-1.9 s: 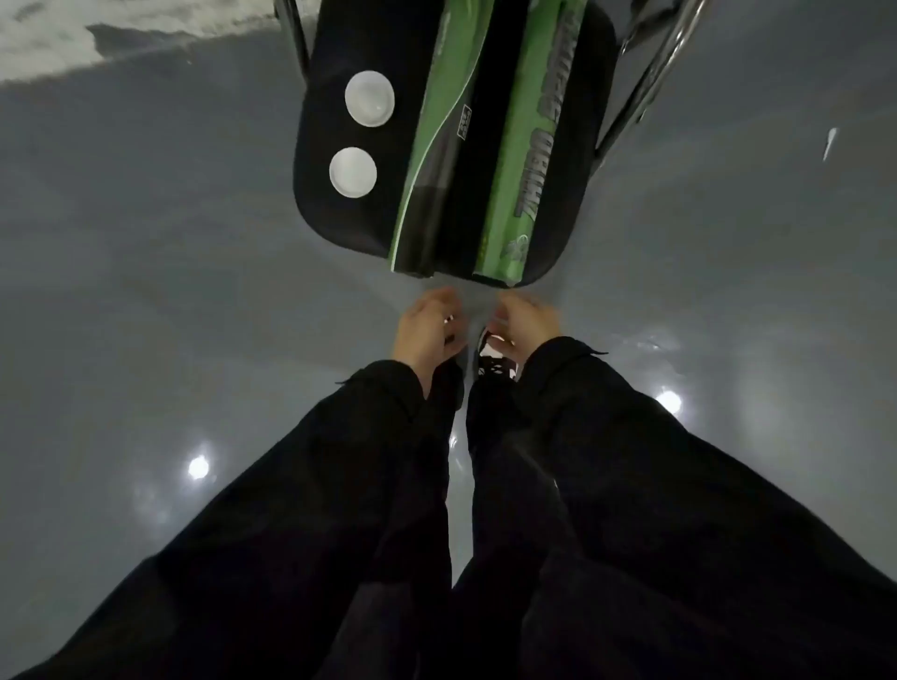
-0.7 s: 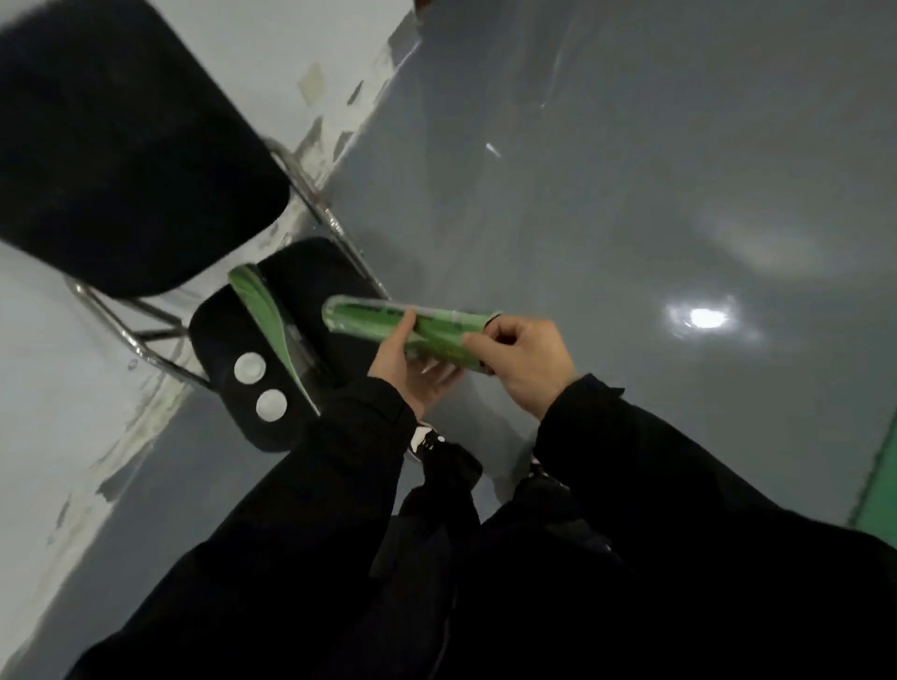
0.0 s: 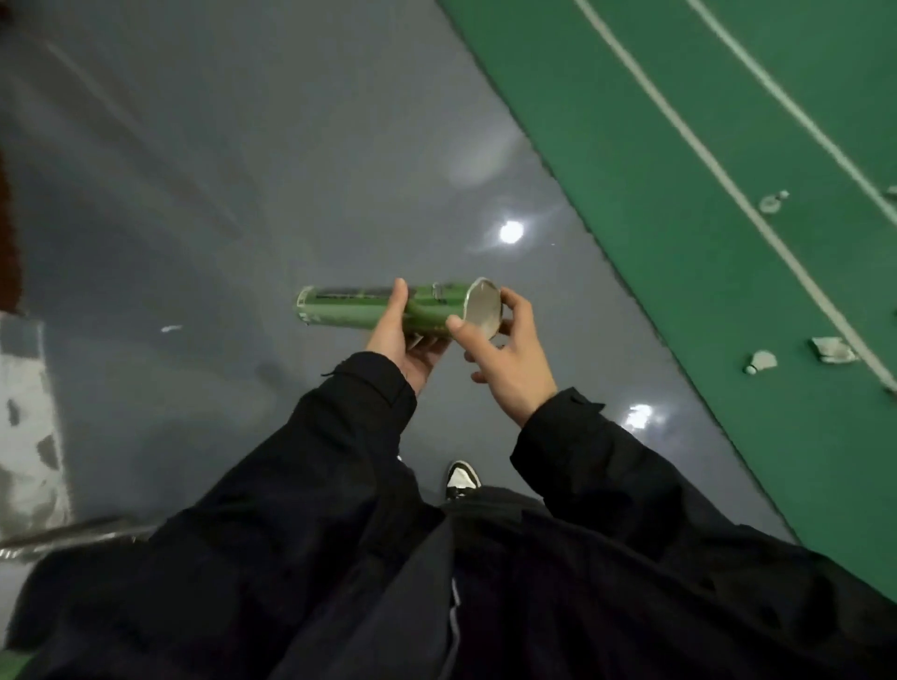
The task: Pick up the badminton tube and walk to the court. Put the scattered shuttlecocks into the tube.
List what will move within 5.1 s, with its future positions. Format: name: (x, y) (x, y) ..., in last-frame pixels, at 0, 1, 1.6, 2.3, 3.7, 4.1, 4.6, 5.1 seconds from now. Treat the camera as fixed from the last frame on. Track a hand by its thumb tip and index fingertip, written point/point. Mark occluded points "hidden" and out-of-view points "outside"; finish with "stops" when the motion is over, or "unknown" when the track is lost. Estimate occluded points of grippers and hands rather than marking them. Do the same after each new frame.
green shuttlecock tube: (398, 307) (885, 241) (759, 283) (758, 293) (839, 289) (821, 283) (804, 289) (819, 288)
left hand: (408, 280)/(431, 299) outside (810, 307)/(788, 311) (791, 315)/(773, 319) (879, 305)/(856, 312) (853, 299)/(834, 306) (842, 300)/(825, 309) (854, 300)/(837, 312)
right hand: (452, 316)/(493, 288) outside (804, 356)/(805, 360) (747, 371)/(771, 363) (863, 324)/(870, 319) (820, 341)/(830, 334) (838, 347)/(835, 345) (837, 324)/(839, 314)

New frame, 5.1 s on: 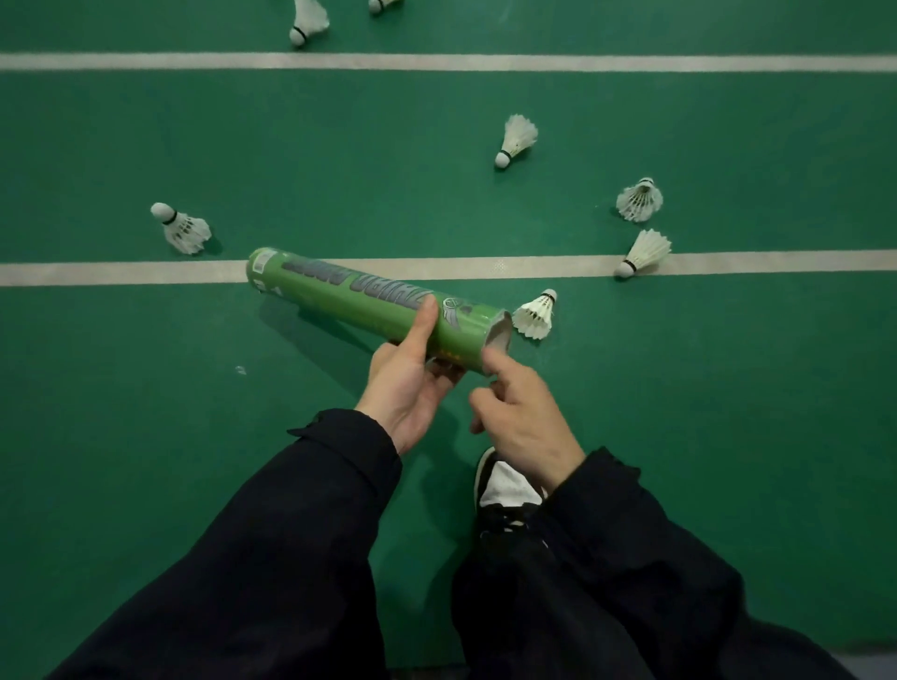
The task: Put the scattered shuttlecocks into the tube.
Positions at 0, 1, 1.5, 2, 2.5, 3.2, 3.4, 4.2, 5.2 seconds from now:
green shuttlecock tube: (380, 308) (372, 291) (391, 302) (396, 295) (523, 209) (532, 164) (551, 155) (583, 91) (522, 59)
white shuttlecock: (535, 315) (536, 314) (505, 334) hidden hidden hidden hidden hidden hidden
white shuttlecock: (643, 254) (643, 254) (643, 254) (643, 254) (643, 254) (668, 228) (667, 185) hidden hidden
white shuttlecock: (639, 200) (639, 200) (639, 200) (639, 200) (639, 200) (639, 200) (639, 200) (639, 200) (633, 90)
left hand: (437, 303)/(449, 321) (436, 303)/(427, 315) (440, 299)/(451, 316) (446, 290)/(468, 308) (605, 222)/(587, 243) (580, 177)/(561, 204) (598, 148)/(592, 178) (662, 106)/(624, 150) (570, 49)/(565, 88)
right hand: (476, 391)/(452, 365) (545, 338)/(540, 318) (496, 340)/(506, 333) (482, 362)/(487, 332) (731, 269)/(697, 285) (683, 234)/(685, 229) (669, 209)/(681, 194) (654, 159)/(631, 172) (632, 83)/(635, 70)

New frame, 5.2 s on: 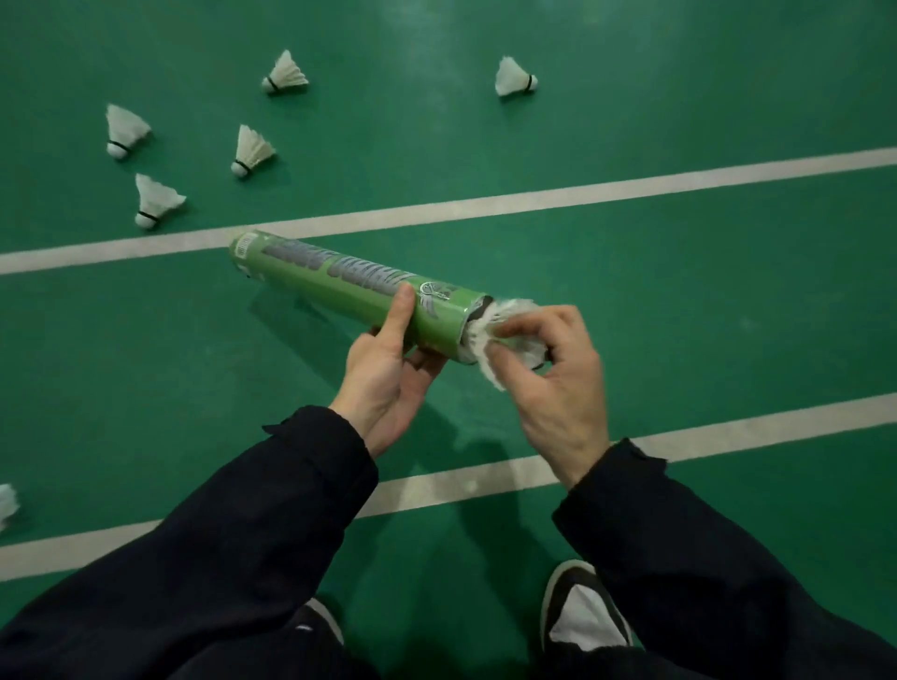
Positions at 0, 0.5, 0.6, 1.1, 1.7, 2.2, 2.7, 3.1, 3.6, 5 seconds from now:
green shuttlecock tube: (360, 294) (207, 293) (181, 298) (159, 343) (75, 383) outside outside outside outside (146, 230)
white shuttlecock: (7, 505) (7, 505) (7, 505) (7, 505) (7, 505) (7, 505) (7, 505) (17, 510) outside hidden
left hand: (413, 290)/(432, 303) (241, 289)/(304, 297) (219, 288)/(283, 294) (215, 327)/(244, 332) (110, 356)/(167, 353) outside outside outside outside (16, 230)/(22, 282)
right hand: (493, 345)/(493, 330) (274, 391)/(285, 362) (262, 378)/(253, 344) (356, 317)/(353, 291) (222, 415)/(199, 408) outside outside outside outside (262, 214)/(248, 204)

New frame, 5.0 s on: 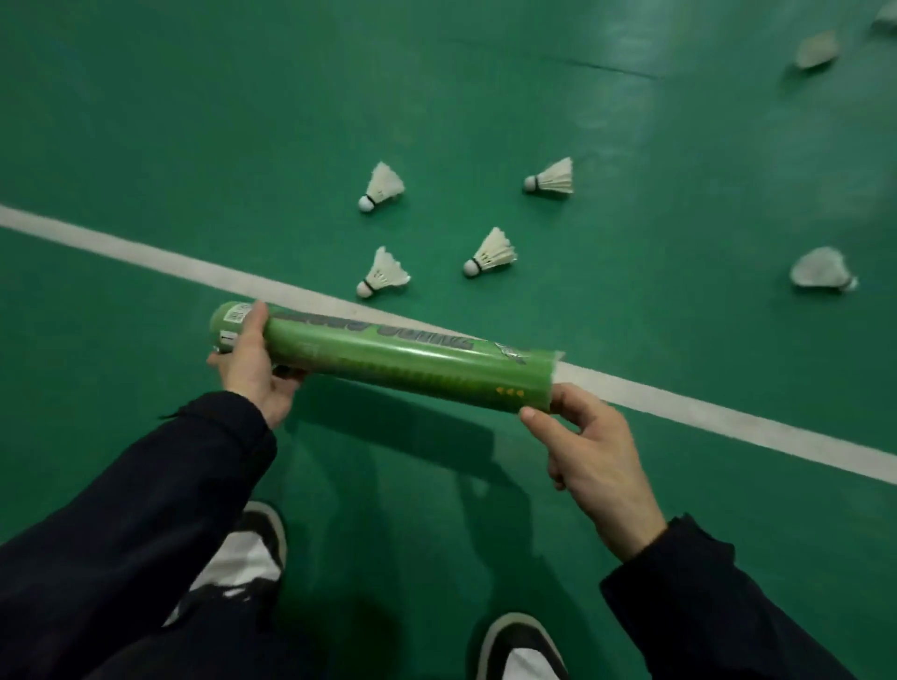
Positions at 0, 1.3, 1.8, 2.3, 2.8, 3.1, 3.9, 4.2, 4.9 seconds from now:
green shuttlecock tube: (385, 356) (233, 272) (171, 289) (233, 266) (306, 210) (338, 205) (337, 185) (310, 162) (222, 189)
white shuttlecock: (383, 273) (383, 273) (396, 252) hidden hidden hidden hidden hidden hidden
left hand: (270, 303)/(247, 336) (236, 261)/(263, 272) (165, 268)/(195, 286) (210, 242)/(241, 263) (301, 187)/(316, 211) (339, 180)/(351, 208) (331, 163)/(349, 183) (303, 142)/(324, 160) (212, 165)/(237, 191)
right hand: (523, 410)/(516, 398) (424, 259)/(401, 292) (387, 262)/(385, 261) (363, 287)/(332, 288) (414, 268)/(417, 271) (524, 226)/(519, 223) (446, 241)/(421, 214) (411, 207)/(406, 184) (383, 170)/(395, 153)

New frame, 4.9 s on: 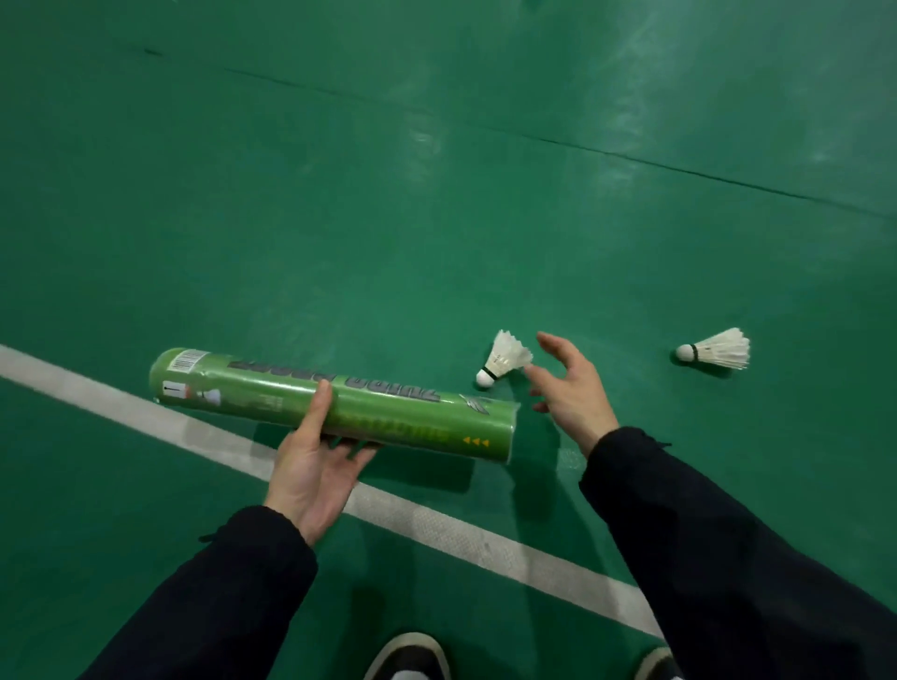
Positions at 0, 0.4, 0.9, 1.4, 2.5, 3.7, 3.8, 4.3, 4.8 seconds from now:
green shuttlecock tube: (334, 405) (318, 407) (401, 399) (468, 426) (508, 438) (548, 401) (533, 394) (547, 388) (569, 390)
white shuttlecock: (503, 359) (544, 379) hidden hidden hidden hidden hidden hidden hidden
left hand: (329, 389)/(344, 391) (307, 390)/(326, 397) (391, 380)/(402, 381) (293, 365)/(296, 376) (344, 379)/(355, 389) (520, 373)/(523, 386) (507, 368)/(511, 380) (512, 358)/(514, 371) (527, 356)/(532, 368)
right hand: (529, 365)/(537, 333) (559, 396)/(553, 389) (533, 469)/(525, 454) (618, 466)/(597, 456) (627, 460)/(619, 458) (709, 361)/(733, 347) (713, 364)/(713, 359) (749, 443)/(703, 469) (730, 453)/(693, 447)

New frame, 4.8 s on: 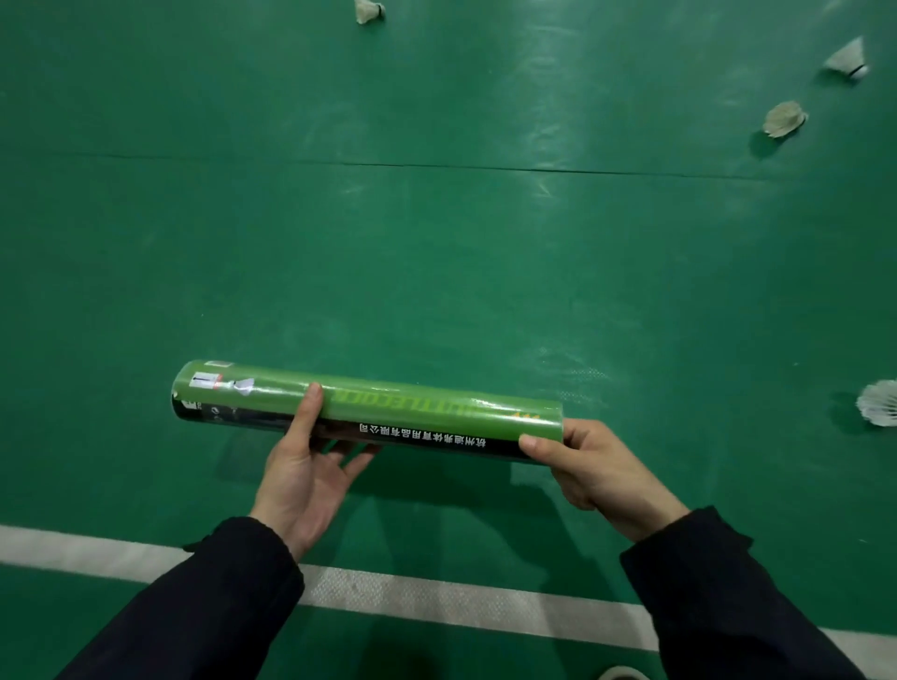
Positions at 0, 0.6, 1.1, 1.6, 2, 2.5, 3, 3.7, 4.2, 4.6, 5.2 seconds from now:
green shuttlecock tube: (369, 412) (511, 369) (720, 347) (685, 333) (705, 317) (804, 365) (845, 375) (816, 427) (793, 439) (701, 398) (802, 414)
white shuttlecock: (879, 404) (879, 404) (879, 404) (889, 403) (891, 461) hidden hidden hidden hidden hidden hidden
left hand: (320, 389)/(342, 397) (496, 343)/(516, 364) (717, 314)/(708, 330) (663, 294)/(674, 314) (682, 276)/(695, 297) (792, 317)/(793, 344) (792, 318)/(792, 346) (688, 264)/(684, 285) (677, 284)/(662, 309) (624, 310)/(617, 330) (636, 304)/(633, 327)
right hand: (522, 439)/(507, 439) (804, 459)/(775, 457) outside outside outside outside outside outside outside outside outside

